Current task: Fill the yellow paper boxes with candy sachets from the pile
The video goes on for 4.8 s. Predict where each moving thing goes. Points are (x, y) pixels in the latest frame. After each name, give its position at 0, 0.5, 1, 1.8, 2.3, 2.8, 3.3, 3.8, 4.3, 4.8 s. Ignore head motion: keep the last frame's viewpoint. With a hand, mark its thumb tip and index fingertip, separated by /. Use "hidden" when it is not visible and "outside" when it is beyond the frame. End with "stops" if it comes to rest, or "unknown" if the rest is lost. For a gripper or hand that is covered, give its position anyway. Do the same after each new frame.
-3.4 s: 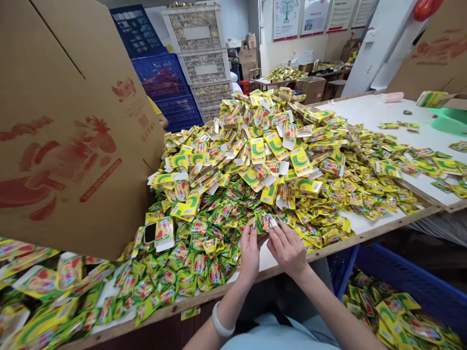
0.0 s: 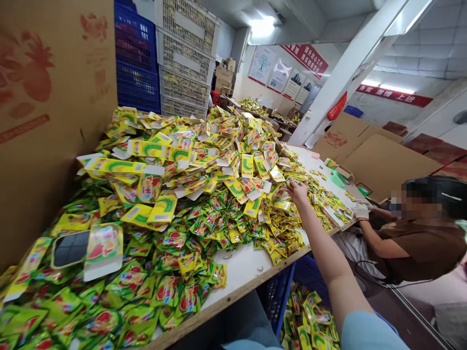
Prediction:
yellow paper candy box: hidden hidden hidden (258, 306) (254, 312) (259, 323) (310, 222) (332, 214) stops
small bunch of candy sachets: hidden hidden hidden (271, 286) (270, 303) hidden hidden hidden hidden hidden
small bunch of candy sachets: hidden hidden hidden hidden hidden hidden hidden (230, 284) (246, 266) (281, 251)
right hand: (292, 177)/(291, 177) (287, 182)/(284, 182) (283, 191)/(284, 192) (268, 293)/(266, 288) (276, 310)/(267, 310) (273, 328)/(269, 339) (315, 235)/(317, 233) (226, 290)/(229, 282) (251, 269)/(253, 264) (278, 257)/(275, 253)

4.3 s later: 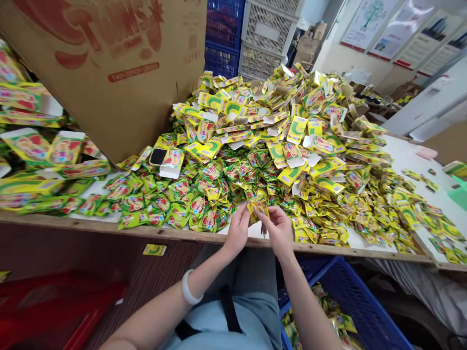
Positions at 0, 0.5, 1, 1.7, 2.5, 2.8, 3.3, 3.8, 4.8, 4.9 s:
yellow paper candy box: (290, 174) (290, 174) (281, 172) (264, 236) hidden hidden hidden hidden hidden hidden
small bunch of candy sachets: (256, 209) (302, 218) (321, 228) (280, 232) hidden hidden hidden hidden hidden hidden
small bunch of candy sachets: hidden hidden hidden hidden hidden (267, 202) (263, 209) (279, 203) (271, 230) (267, 234)
left hand: (251, 204)/(256, 205) (292, 188)/(291, 183) (289, 187)/(288, 177) (281, 261)/(277, 247) (264, 192)/(269, 195) (263, 194)/(263, 204) (257, 201)/(259, 216) (279, 207)/(276, 214) unknown
right hand: (259, 212)/(264, 213) (295, 221)/(295, 218) (319, 230)/(318, 232) (284, 237)/(273, 232) unknown

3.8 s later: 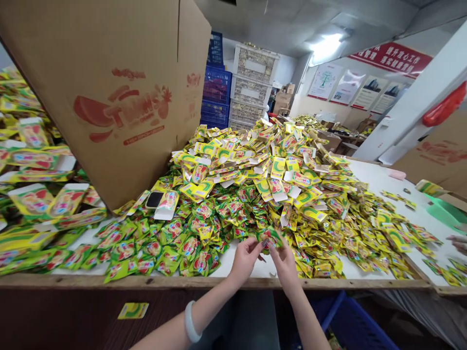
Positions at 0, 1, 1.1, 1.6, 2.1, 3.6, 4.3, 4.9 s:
yellow paper candy box: hidden hidden hidden (247, 266) (252, 279) hidden hidden hidden
small bunch of candy sachets: (269, 238) (264, 268) (260, 273) (261, 259) hidden hidden hidden hidden
small bunch of candy sachets: hidden hidden hidden hidden hidden (307, 230) (286, 227) (307, 244)
right hand: (271, 243)/(274, 230) (265, 266)/(263, 263) (265, 269)/(263, 265) (260, 265)/(255, 261) (260, 279)/(254, 281) (306, 233)/(309, 230) (288, 245)/(284, 235) (304, 248)/(300, 247)

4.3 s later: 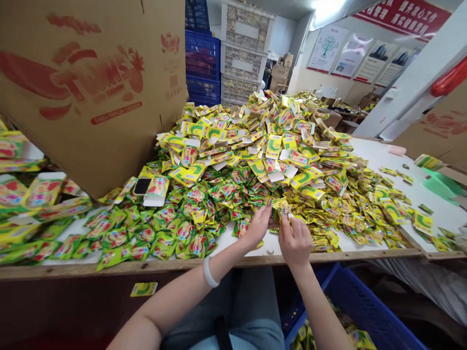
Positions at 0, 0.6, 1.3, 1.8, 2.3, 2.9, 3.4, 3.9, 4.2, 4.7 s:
yellow paper candy box: hidden hidden (273, 177) (234, 230) (230, 239) hidden hidden hidden hidden hidden
yellow paper candy box: hidden hidden (290, 222) (290, 222) (290, 222) (290, 222) (290, 222) (290, 222) (294, 229) (271, 240)
small bunch of candy sachets: (281, 208) (302, 223) (317, 223) (246, 218) hidden hidden hidden hidden hidden hidden
small bunch of candy sachets: hidden hidden hidden hidden hidden (255, 233) (260, 228) (281, 234) (324, 242) (295, 223)
left hand: (276, 205)/(282, 215) (293, 210)/(297, 206) (282, 186)/(279, 183) (244, 240)/(246, 213) (233, 256)/(244, 219) (257, 236)/(251, 229) (254, 224)/(256, 228) (271, 225)/(274, 229) (286, 222)/(306, 225) (288, 248)/(286, 242)
right hand: (283, 225)/(279, 216) (299, 227)/(295, 227) (310, 223)/(308, 222) (248, 223)/(240, 222) (231, 244)/(225, 245) (282, 210)/(290, 200) (271, 220)/(266, 226) (279, 237)/(279, 234) (319, 245)/(318, 247) (299, 229)/(300, 223)

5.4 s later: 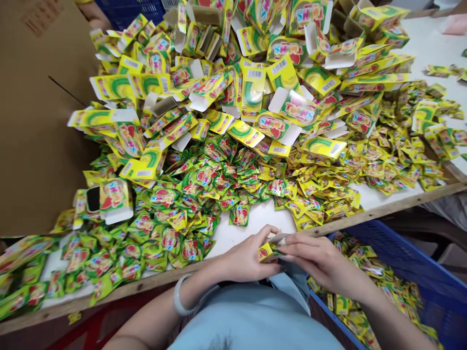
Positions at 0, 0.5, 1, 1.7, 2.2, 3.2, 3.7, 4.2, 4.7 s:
yellow paper candy box: (268, 252) (433, 153) hidden hidden hidden hidden hidden hidden hidden
yellow paper candy box: (245, 133) (245, 133) (245, 133) (245, 133) (250, 143) (266, 240) (426, 155) hidden hidden
small bunch of candy sachets: hidden hidden (292, 188) (277, 204) (314, 208) hidden hidden hidden hidden
small bunch of candy sachets: hidden hidden hidden hidden hidden hidden hidden (267, 183) (273, 201)
left hand: (281, 270)/(283, 244) (279, 212)/(287, 189) (257, 200)/(262, 196) (267, 204)/(270, 197) (245, 149)/(259, 127) (271, 264)/(276, 234) (250, 199)/(265, 191) (258, 206)/(265, 196) (258, 191)/(264, 195)
right hand: (291, 258)/(275, 254) (416, 177)/(431, 161) (297, 196)/(291, 191) (281, 210)/(281, 203) (315, 216)/(317, 207) (284, 244)/(275, 247) (404, 180)/(433, 159) (277, 183)/(268, 176) (285, 211)/(280, 207)

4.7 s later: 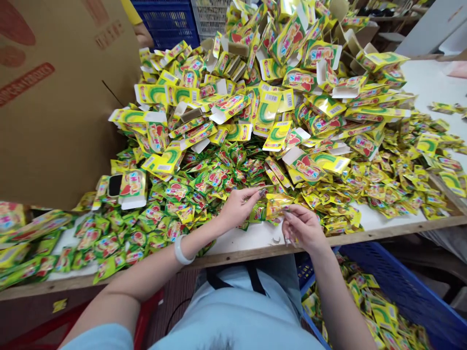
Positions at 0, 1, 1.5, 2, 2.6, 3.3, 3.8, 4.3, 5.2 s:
yellow paper candy box: (274, 178) (278, 174) (248, 198) (244, 208) (250, 224) (269, 248) hidden hidden hidden
yellow paper candy box: hidden hidden (262, 190) (262, 190) (262, 190) (262, 190) (262, 190) (262, 190) (260, 200)
small bunch of candy sachets: (276, 206) (314, 215) (270, 212) (290, 203) (265, 215) hidden hidden hidden hidden
small bunch of candy sachets: hidden hidden hidden hidden hidden hidden (248, 216) (268, 212) (299, 226)
left hand: (263, 194)/(268, 200) (281, 189)/(281, 171) (255, 214)/(246, 190) (244, 208)/(244, 192) (272, 245)/(270, 232) (285, 274)/(289, 233) (253, 215)/(255, 210) (272, 220)/(278, 211) (267, 228)/(277, 201)
right hand: (286, 216)/(282, 213) (314, 220)/(312, 219) (269, 216)/(267, 213) (283, 210)/(285, 208) (268, 221)/(263, 215) (284, 267)/(270, 260) (288, 226)/(280, 216) (305, 222)/(298, 213) (288, 230)/(287, 224)

